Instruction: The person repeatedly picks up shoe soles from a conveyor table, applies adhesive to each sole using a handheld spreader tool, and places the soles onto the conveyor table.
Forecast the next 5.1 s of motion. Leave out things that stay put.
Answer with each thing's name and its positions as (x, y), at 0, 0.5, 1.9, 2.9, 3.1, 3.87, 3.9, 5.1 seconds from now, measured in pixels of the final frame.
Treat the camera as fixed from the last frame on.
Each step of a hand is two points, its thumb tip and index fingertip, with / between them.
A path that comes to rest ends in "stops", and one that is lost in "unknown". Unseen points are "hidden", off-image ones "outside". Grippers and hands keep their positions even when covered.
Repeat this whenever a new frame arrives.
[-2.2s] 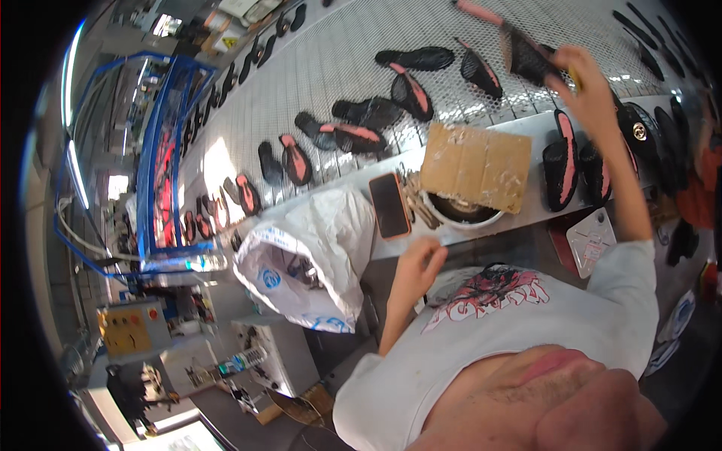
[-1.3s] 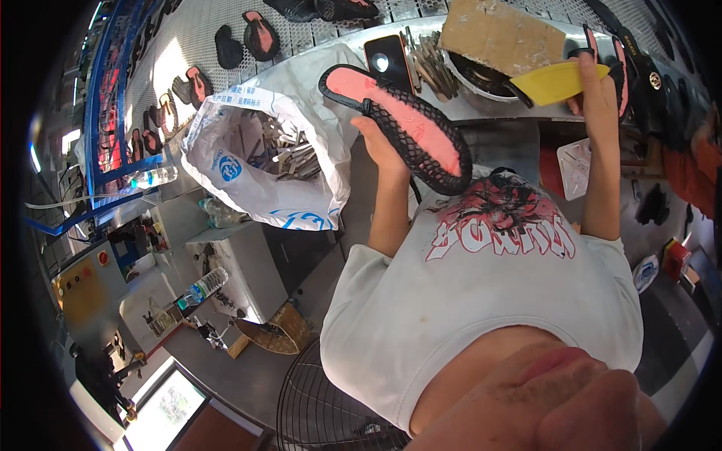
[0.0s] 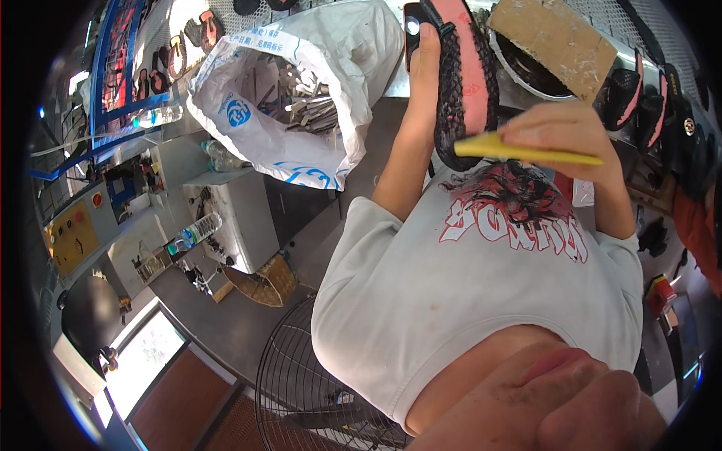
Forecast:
black woven shoe with pink underside: (464, 73) (469, 77) (405, 91) (456, 94) (470, 99) (485, 101) stops
yellow adhesive spreader: (521, 150) (532, 90) (502, 103) (539, 110) (527, 107) (542, 109) (542, 110) (526, 123)
flat metal shank strip: hidden hidden (482, 83) (483, 70) (477, 70) (499, 89) (499, 89) (480, 70)
left hand: (421, 28)/(471, 47) (483, 40)/(505, 106) (364, 73)/(401, 58) (413, 69)/(457, 64) (434, 73)/(474, 66) (445, 78)/(483, 69) (445, 78)/(483, 69) (449, 76)/(492, 83)
right hand: (529, 137)/(517, 114) (542, 112)/(529, 95) (499, 106)/(505, 96) (507, 91)/(515, 85) (498, 96)/(505, 85) (514, 109)/(521, 103) (514, 110)/(521, 104) (503, 117)/(495, 89)

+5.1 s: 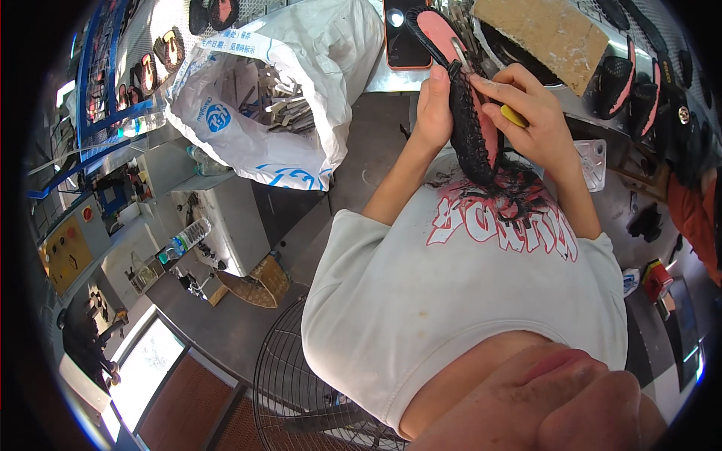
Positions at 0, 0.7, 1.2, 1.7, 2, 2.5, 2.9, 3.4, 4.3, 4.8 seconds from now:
black woven shoe with pink underside: (465, 96) (434, 91) outside outside outside outside stops
yellow adhesive spreader: (513, 116) (553, 126) (595, 154) (598, 188) (588, 175) (570, 163) (558, 157) hidden hidden hidden
flat metal shank strip: (464, 61) (432, 66) hidden hidden hidden hidden hidden hidden hidden hidden
left hand: (431, 68)/(477, 74) (379, 67)/(424, 49) unknown
right hand: (489, 110)/(480, 81) (530, 111)/(538, 118) (588, 139)/(583, 139) (595, 176)/(593, 184) (583, 166)/(589, 178) (558, 160)/(571, 158) (548, 158)/(562, 158) (519, 140)/(528, 160) stops

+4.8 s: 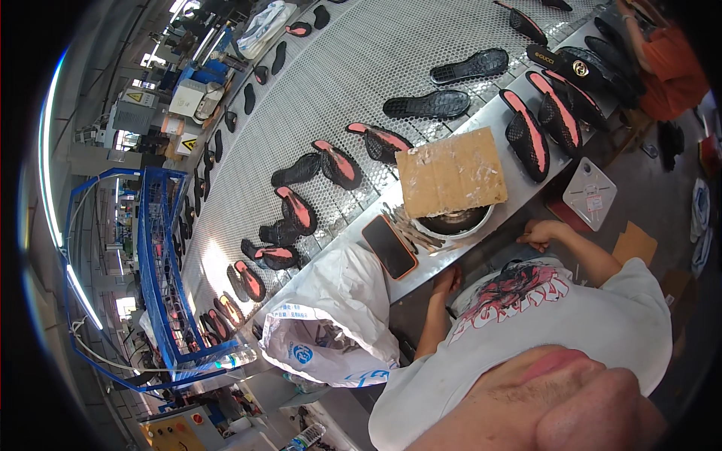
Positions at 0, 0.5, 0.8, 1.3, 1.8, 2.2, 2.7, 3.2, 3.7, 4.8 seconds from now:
black woven shoe with pink underside: (525, 24) (525, 24) (525, 24) (525, 24) (525, 24) (488, 41) (471, 31) (431, 264) (407, 298) (408, 283)
yellow adhesive spreader: hidden hidden hidden hidden (521, 43) (505, 24) (496, 12) (498, 255) (505, 253) (460, 198)
left hand: (454, 268)/(458, 272) (454, 269)/(458, 272) (454, 269)/(458, 271) (455, 270)/(459, 271) (452, 275)/(458, 279) (440, 315)/(444, 315) (460, 313)/(458, 310) (421, 280)/(424, 255) (384, 306)/(393, 273) (375, 285)/(391, 261)
right hand: (518, 241)/(538, 248) (518, 239)/(538, 248) (519, 240)/(538, 247) (520, 243)/(538, 248) (524, 57)/(513, 43) (515, 37)/(505, 22) (503, 35)/(491, 18) (488, 296)/(476, 236) (482, 262)/(465, 254) (456, 189)/(461, 192)

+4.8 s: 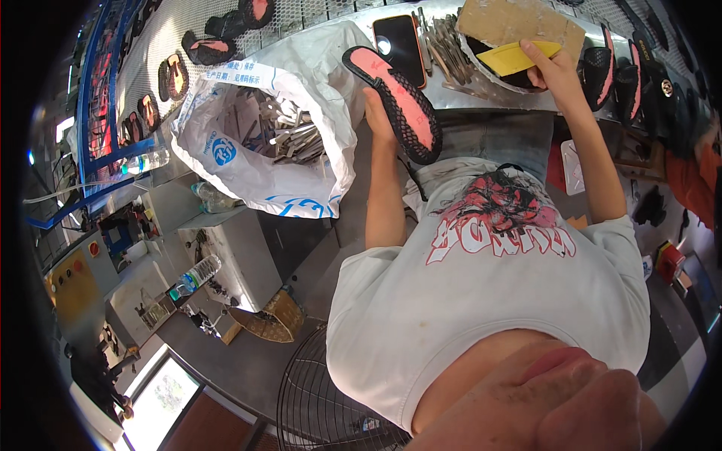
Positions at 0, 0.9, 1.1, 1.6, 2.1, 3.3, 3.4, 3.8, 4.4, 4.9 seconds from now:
black woven shoe with pink underside: (398, 105) (441, 102) (435, 104) (430, 104) (395, 132) (448, 116) (450, 118) (420, 96) outside outside
yellow adhesive spreader: (517, 56) (512, 168) (514, 143) (500, 151) (484, 113) (495, 142) (499, 140) (558, 138) (568, 159) (554, 155)
flat metal shank strip: hidden hidden hidden hidden hidden (454, 96) (458, 99) (412, 63) hidden hidden
left hand: (356, 89)/(388, 72) (406, 67)/(446, 70) (413, 59)/(440, 65) (383, 77)/(423, 71) (347, 112)/(379, 94) (427, 106)/(460, 103) (428, 107)/(460, 108) (369, 75)/(406, 45) outside outside
right hand: (523, 44)/(519, 53) (522, 166)/(516, 148) (520, 149)/(512, 134) (507, 154)/(502, 140) (488, 117)/(483, 99) (483, 131)/(472, 111) (485, 133)/(475, 114) (543, 128)/(547, 127) (565, 157)/(570, 155) (551, 155)/(557, 154)

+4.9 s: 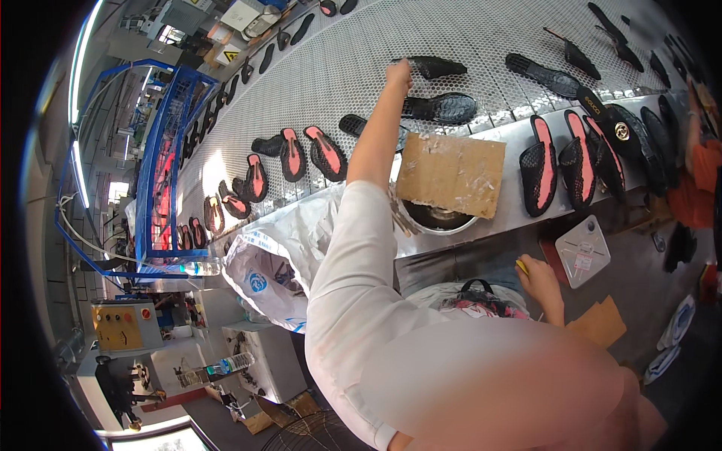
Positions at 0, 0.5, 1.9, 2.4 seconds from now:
black woven shoe with pink underside: (432, 68) (418, 78) stops
yellow adhesive spreader: (522, 267) (501, 263) hidden (527, 265)
left hand: (405, 58)/(412, 67) (317, 311)/(347, 282) (339, 288)/(357, 281) (341, 322)/(402, 349)
right hand: (519, 268)/(526, 265) (493, 269)/(511, 278) stops

